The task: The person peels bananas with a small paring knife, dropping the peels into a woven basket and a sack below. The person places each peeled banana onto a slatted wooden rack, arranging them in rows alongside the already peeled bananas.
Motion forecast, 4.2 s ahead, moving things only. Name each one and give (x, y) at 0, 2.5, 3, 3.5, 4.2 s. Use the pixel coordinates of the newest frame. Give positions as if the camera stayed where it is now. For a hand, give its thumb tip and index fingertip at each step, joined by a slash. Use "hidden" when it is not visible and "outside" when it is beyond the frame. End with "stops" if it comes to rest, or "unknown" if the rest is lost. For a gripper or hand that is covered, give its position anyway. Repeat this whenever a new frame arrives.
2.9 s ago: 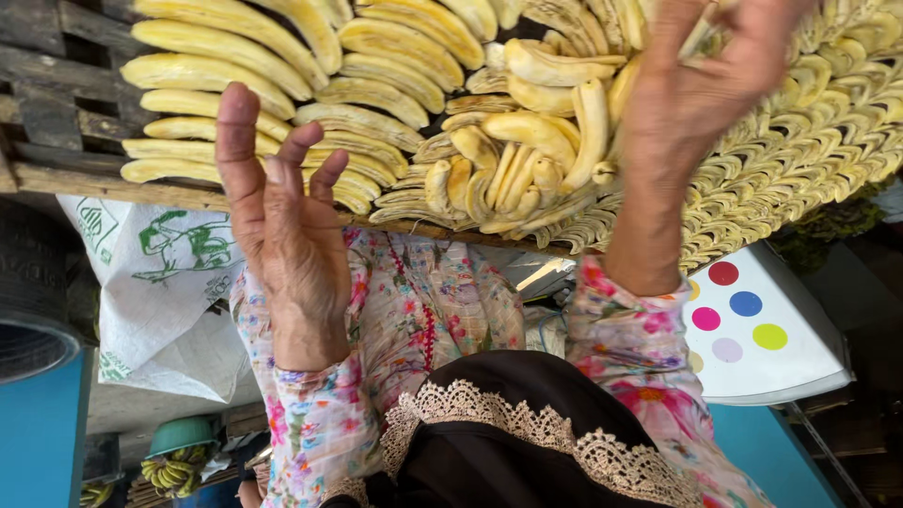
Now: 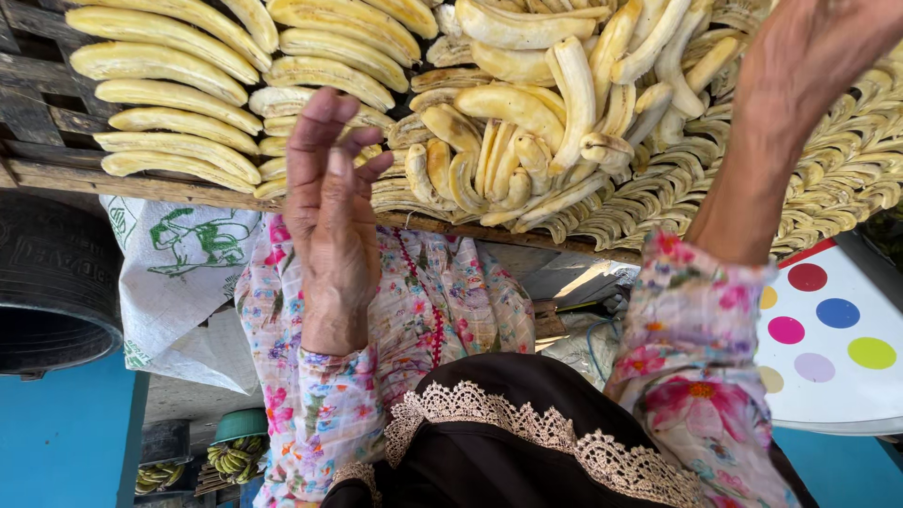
curved pale peeled banana: (673, 63) (673, 63) (673, 63) (673, 63) (691, 89)
left hand: (348, 155)/(334, 102) (221, 175)/(284, 51) (188, 162)/(249, 57) (207, 159)/(265, 72) (418, 174)/(436, 120)

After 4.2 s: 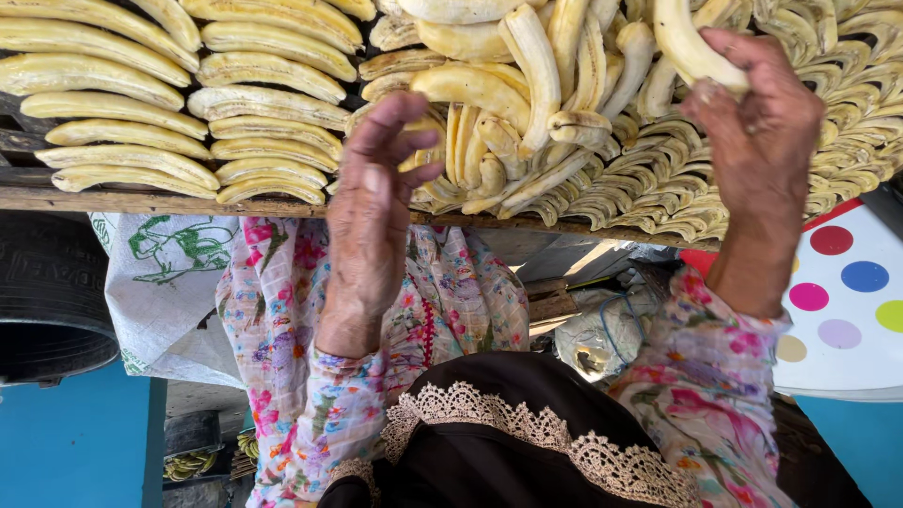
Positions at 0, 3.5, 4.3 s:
slender pale peeled banana: outside outside (694, 44)
left hand: (378, 169)/(401, 106) (280, 119)/(182, 47) (480, 188)/(451, 134)
right hand: (699, 81)/(705, 37) outside (630, 75)/(681, 27)

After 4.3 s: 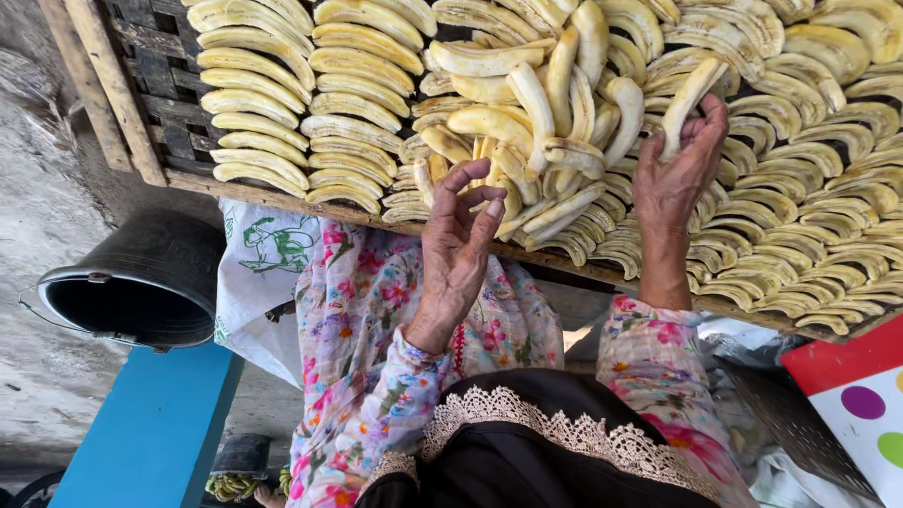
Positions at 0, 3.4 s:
left hand: (499, 207)/(480, 165) (348, 127)/(287, 89)
right hand: (660, 139)/(702, 100) outside

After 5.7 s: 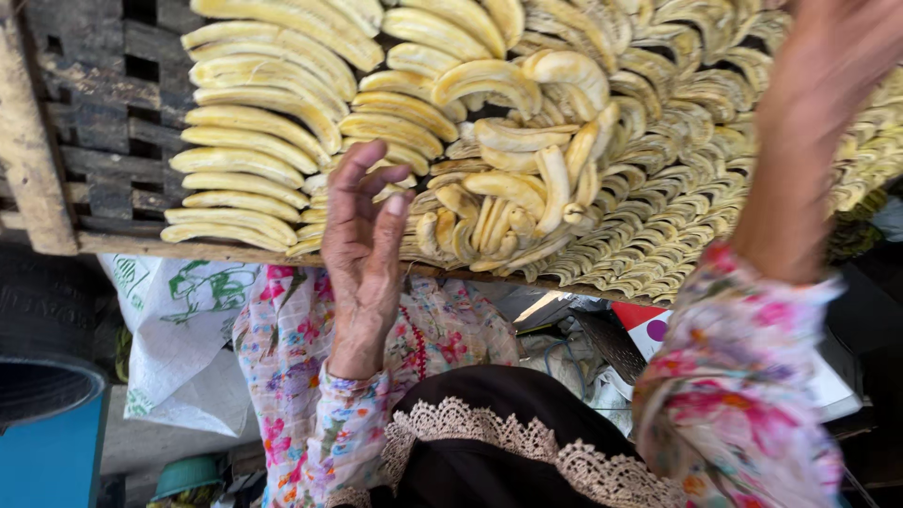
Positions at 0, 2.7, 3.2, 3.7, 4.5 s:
narrow peeled banana slice: hidden (553, 254) (553, 254) (553, 254) (521, 251)
left hand: (403, 200)/(374, 149) (514, 256)/(517, 217) (514, 253)/(516, 215) (504, 243)/(502, 206) (530, 268)/(524, 230)

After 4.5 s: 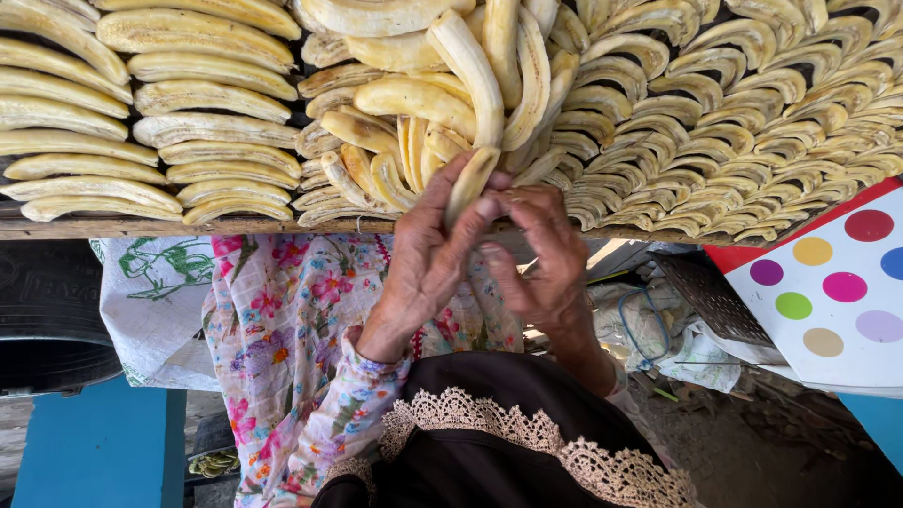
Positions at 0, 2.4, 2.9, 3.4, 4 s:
thick pale peeled banana: (474, 73) outside hidden hidden hidden
left hand: (487, 208)/(482, 156) (77, 91)/(105, 8) outside/(8, 24) outside/(18, 45) (324, 137)/(338, 86)
right hand: (509, 216)/(522, 186) outside outside outside (590, 104)/(614, 75)

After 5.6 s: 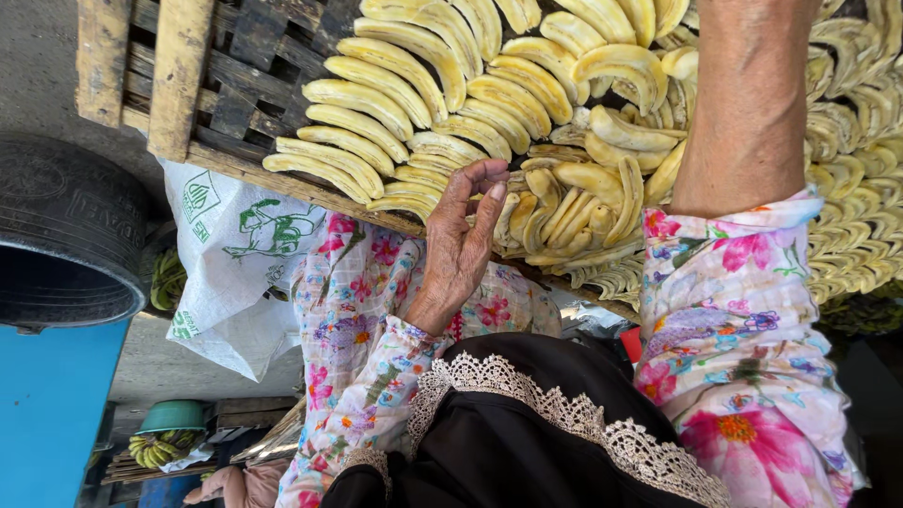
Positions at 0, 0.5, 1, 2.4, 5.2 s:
small peeled banana slice: hidden hidden hidden (543, 237) (689, 72)
left hand: (499, 191)/(499, 166) (505, 197)/(504, 173) (506, 202)/(506, 177) (543, 257)/(552, 238) (436, 172)/(450, 118)

